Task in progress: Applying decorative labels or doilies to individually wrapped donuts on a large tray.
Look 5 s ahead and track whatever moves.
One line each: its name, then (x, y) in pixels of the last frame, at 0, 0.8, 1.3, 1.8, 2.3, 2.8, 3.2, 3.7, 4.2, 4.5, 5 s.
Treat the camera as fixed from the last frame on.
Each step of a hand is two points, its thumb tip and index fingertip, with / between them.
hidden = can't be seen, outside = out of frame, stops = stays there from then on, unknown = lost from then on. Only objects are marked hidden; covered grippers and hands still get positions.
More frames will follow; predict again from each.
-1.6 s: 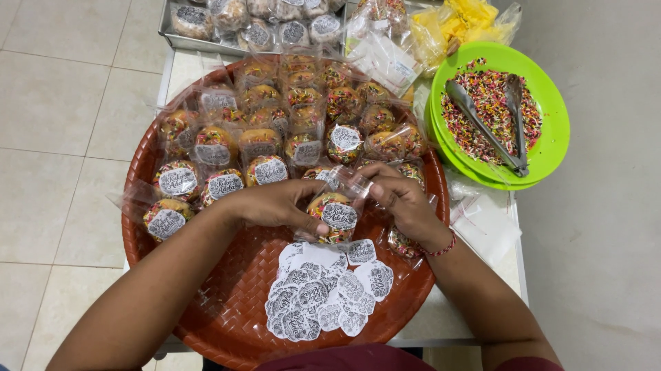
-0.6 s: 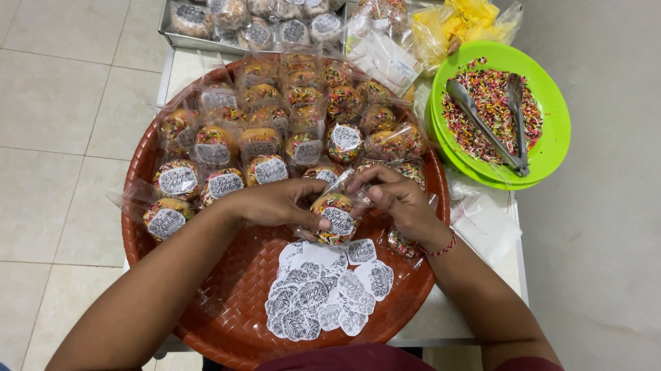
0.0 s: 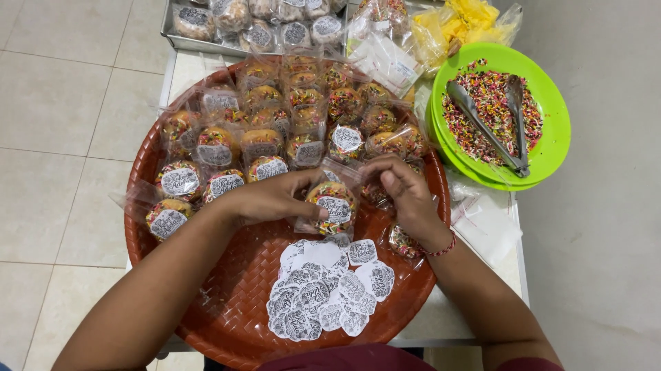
wrapped sprinkle donut with label: (330, 207) (313, 135) (315, 144) (317, 152) (232, 212) (265, 230) stops
wrapped white-iced sprinkle donut with label: (346, 142) (346, 142) (346, 142) (346, 142) (346, 142) (346, 142) (346, 142) (346, 142) (350, 148) (371, 121) (274, 210)
left hand: (324, 210)/(335, 187) (298, 159)/(298, 124) (347, 118)/(353, 85) (286, 178)/(292, 143) (216, 234)/(197, 203) (233, 233)/(188, 171) (350, 142)/(355, 117) (352, 116)/(354, 119) (352, 111)/(354, 115) (345, 108)/(354, 105) (261, 196)/(238, 201)
right hand: (384, 172)/(363, 173) (339, 227)/(335, 222) (338, 231)/(343, 228) (338, 229)/(345, 225) (337, 229)/(343, 226) (337, 230)/(343, 226) (338, 228)/(341, 225) (341, 228)/(339, 222) (341, 228)/(339, 221) (342, 228)/(339, 222) (338, 230)/(347, 227)

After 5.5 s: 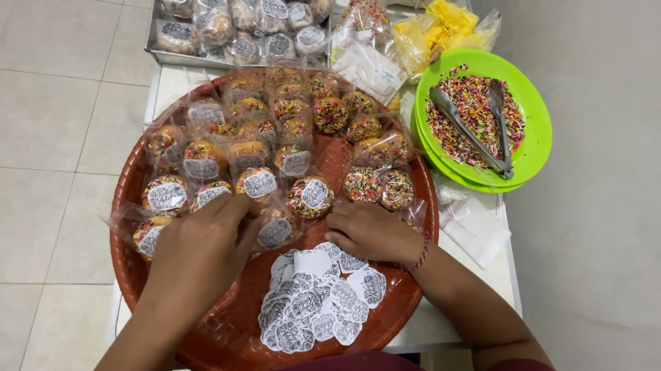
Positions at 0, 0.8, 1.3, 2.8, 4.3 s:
wrapped white-iced sprinkle donut with label: (274, 228) (267, 208) stops
wrapped golden sprinkle donut: (329, 114) (329, 114) (329, 114) (361, 78) (343, 199)
left hand: (256, 222)/(244, 221) (318, 235)/(317, 212) (324, 200)/(324, 193) (328, 54)/(340, 58) (342, 226)/(320, 174)
right hand: (328, 238)/(337, 234) (331, 239)/(328, 231) (324, 264)/(332, 249) (340, 230)/(328, 226) (352, 209)/(355, 189)

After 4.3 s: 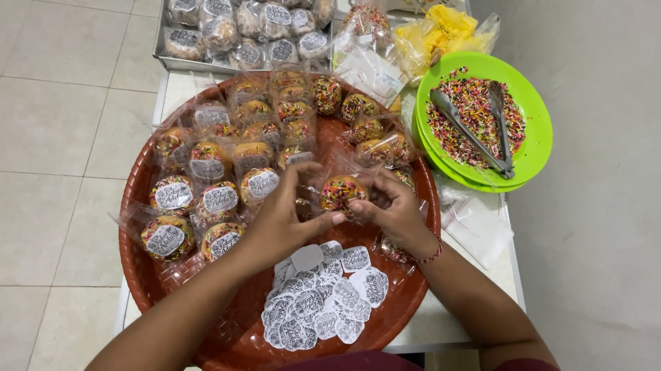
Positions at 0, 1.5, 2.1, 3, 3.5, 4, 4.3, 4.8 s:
wrapped golden sprinkle donut: (342, 196) (320, 219) (320, 218) (320, 216) (319, 216) (317, 210) stops
white printed paper label: hidden (370, 184) (349, 197) (351, 189) (347, 200) (333, 198) (334, 197) (329, 205)
left hand: (341, 222)/(319, 172) (332, 226)/(331, 209) (325, 239)/(325, 208) (319, 227)/(320, 205) (325, 222)/(326, 204) (324, 203)/(326, 193) (322, 202)/(325, 192) (328, 205)/(329, 196)
right hand: (351, 207)/(355, 188) (366, 180)/(371, 173) (356, 189)/(349, 171) (355, 186)/(362, 166) (361, 188)/(351, 185) (383, 177)/(342, 186) (387, 172)/(352, 176) (376, 180)/(345, 190)

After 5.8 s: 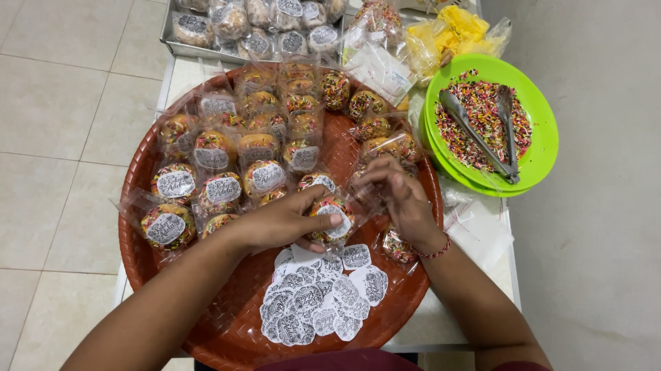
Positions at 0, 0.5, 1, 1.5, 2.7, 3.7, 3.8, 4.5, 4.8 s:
wrapped golden sprinkle donut: (329, 220) (217, 140) (220, 158) (215, 160) stops
wrapped rainbow sprinkle donut: (335, 90) (335, 90) (335, 90) (335, 90) (341, 55) (309, 183) (310, 188) stops
white printed paper label: (333, 220) (216, 143) (219, 162) stops
left hand: (344, 220)/(342, 211) (220, 143)/(214, 127) (211, 165)/(199, 141) (206, 146)/(165, 94) (274, 168)/(271, 121) (327, 210)/(322, 175) (331, 211)/(325, 173) (322, 209)/(307, 169) (321, 206)/(305, 166)
right hand: (401, 173)/(361, 180) (395, 177)/(361, 178) (345, 204)/(337, 201) (333, 230)/(327, 225) (346, 60)/(346, 67) (343, 235)/(332, 234) (323, 240)/(313, 229) (328, 245)/(317, 249) (333, 236)/(323, 240)

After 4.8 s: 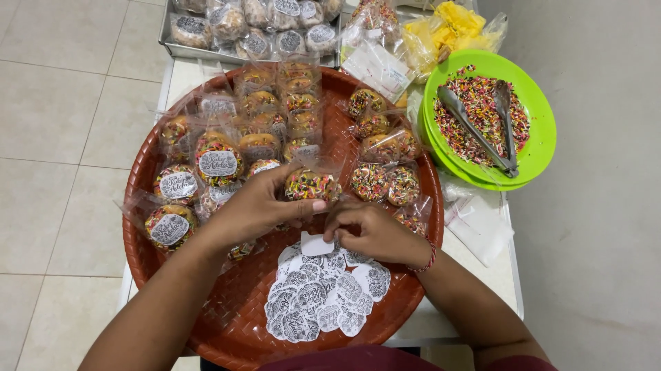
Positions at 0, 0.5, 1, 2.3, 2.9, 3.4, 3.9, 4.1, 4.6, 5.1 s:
wrapped rainbow sprinkle donut: (312, 187) (308, 183) (308, 183) (312, 189) (318, 228) (321, 222) stops
white printed paper label: (317, 244) (326, 228) hidden (343, 215) (350, 195) (341, 211) (340, 205) (337, 208) (329, 219) (331, 226)
left hand: (323, 204)/(306, 165) (322, 202)/(302, 162) (322, 202)/(310, 163) (322, 214)/(314, 179) (323, 250)/(326, 217) (327, 244)/(318, 219) (330, 245)/(320, 222) (330, 245)/(320, 224) (335, 244)/(328, 222) (328, 218)/(320, 213)
right hand: (335, 233)/(325, 238) (335, 231)/(329, 212) (333, 226)/(327, 226) (344, 217)/(337, 210) (360, 192)/(361, 192) (348, 207)/(343, 203) (346, 199)/(346, 190) (348, 199)/(346, 194) (345, 207)/(341, 202) (344, 212)/(336, 210)

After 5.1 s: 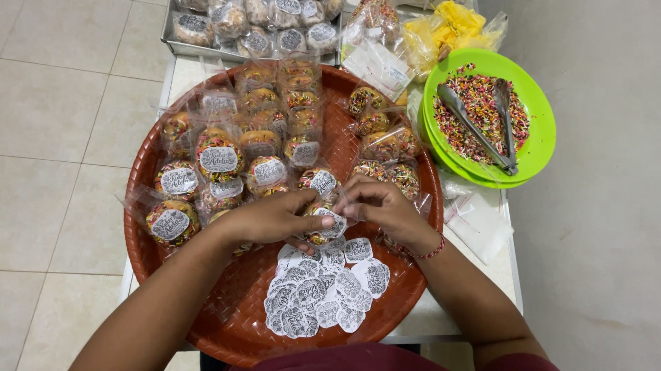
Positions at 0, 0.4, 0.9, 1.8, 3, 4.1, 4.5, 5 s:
wrapped rainbow sprinkle donut: (323, 222) (321, 218) (310, 221) (171, 174) (178, 173) stops
wrapped densely sprinkled donut: (369, 170) (369, 170) (369, 170) (369, 170) (369, 170) (323, 174) (323, 179) (324, 198)
white printed paper label: (330, 223) (327, 221) (302, 231) (173, 178) (174, 169) stops
left hand: (327, 214)/(321, 210) (327, 223)/(321, 211) (308, 235)/(322, 212) (164, 175)/(158, 166) (335, 203)/(333, 179) (341, 189)/(334, 161) (344, 195)/(337, 162) (337, 219)/(335, 187)
right hand: (344, 209)/(336, 206) (373, 188)/(342, 210) (382, 172)/(354, 183) (335, 206)/(338, 209) (383, 177)/(390, 176) (348, 234)/(342, 236) (318, 247)/(321, 250) (363, 218)/(367, 202)

